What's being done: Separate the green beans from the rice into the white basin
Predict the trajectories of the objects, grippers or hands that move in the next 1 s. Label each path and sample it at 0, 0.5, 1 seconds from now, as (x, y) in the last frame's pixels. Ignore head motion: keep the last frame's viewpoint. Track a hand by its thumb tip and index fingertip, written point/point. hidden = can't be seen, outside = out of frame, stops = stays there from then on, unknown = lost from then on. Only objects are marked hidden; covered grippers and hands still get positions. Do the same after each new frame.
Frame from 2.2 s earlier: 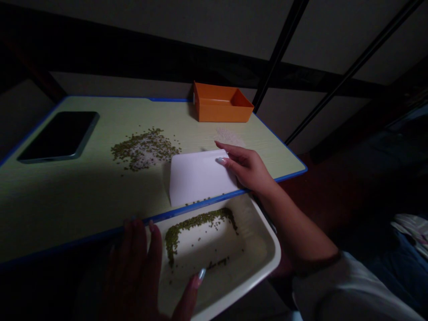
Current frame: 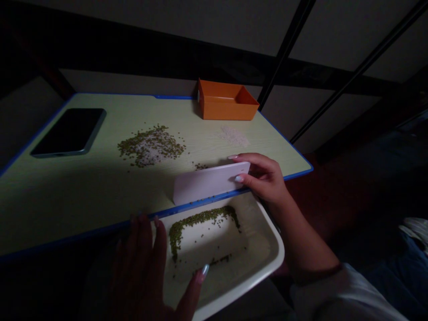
right hand: (235, 179)/(230, 161) (237, 191)/(235, 195) (238, 186)/(238, 194)

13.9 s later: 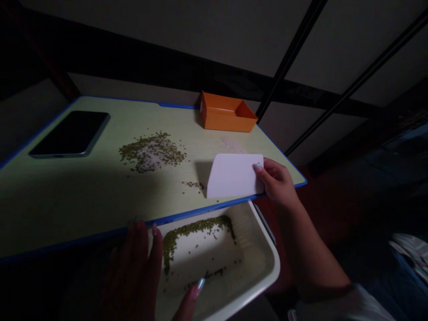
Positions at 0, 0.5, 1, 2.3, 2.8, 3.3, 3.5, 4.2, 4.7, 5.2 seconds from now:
white plastic scraper: (236, 175) (239, 178) (240, 177) (228, 175) (206, 171) (207, 182) (207, 183) (219, 170) (226, 156) (237, 155)
left hand: (183, 272)/(161, 232) (183, 274)/(160, 232) (184, 274)/(161, 233) (182, 276)/(159, 235) (183, 277)/(159, 235) (183, 276)/(159, 234) (186, 276)/(159, 233) (178, 275)/(147, 232) (167, 266)/(144, 227) (153, 266)/(140, 230)
right hand: (254, 166)/(251, 173) (256, 166)/(254, 175) (257, 167)/(253, 174) (247, 171)/(244, 178) (225, 166)/(228, 177) (222, 171)/(224, 178) (223, 174)/(224, 180) (241, 164)/(234, 171) (249, 152)/(239, 161) (257, 151)/(249, 157)

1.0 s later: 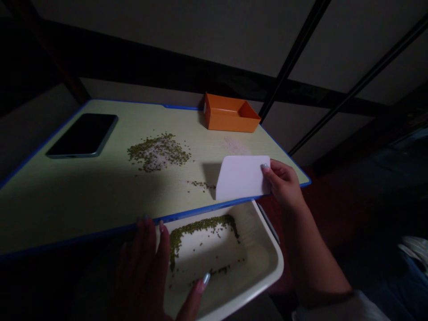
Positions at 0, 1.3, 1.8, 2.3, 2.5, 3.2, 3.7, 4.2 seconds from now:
white plastic scraper: (243, 177) (232, 174) (211, 171) (211, 181) (212, 182) (223, 169) (229, 156) (240, 154)
left hand: (190, 269)/(168, 229) (189, 270)/(166, 231) (189, 271)/(167, 230) (189, 271)/(166, 230) (192, 271)/(167, 229) (185, 270)/(155, 228) (174, 261)/(151, 224) (160, 261)/(148, 227)
right hand: (261, 166)/(257, 173) (250, 170)/(248, 177) (229, 166)/(232, 176) (226, 171)/(227, 177) (227, 174)/(228, 179) (245, 164)/(237, 171) (253, 152)/(243, 161) (260, 151)/(252, 157)

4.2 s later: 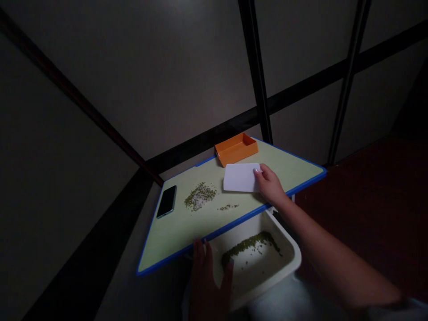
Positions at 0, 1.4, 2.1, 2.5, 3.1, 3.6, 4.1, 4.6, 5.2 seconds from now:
white plastic scraper: (242, 177) (251, 183) (251, 182) (249, 185) (253, 183) (253, 181) (251, 186) stops
right hand: (252, 170)/(253, 174) (257, 172)/(261, 172) (258, 171)/(261, 172) (256, 175)/(260, 175) stops

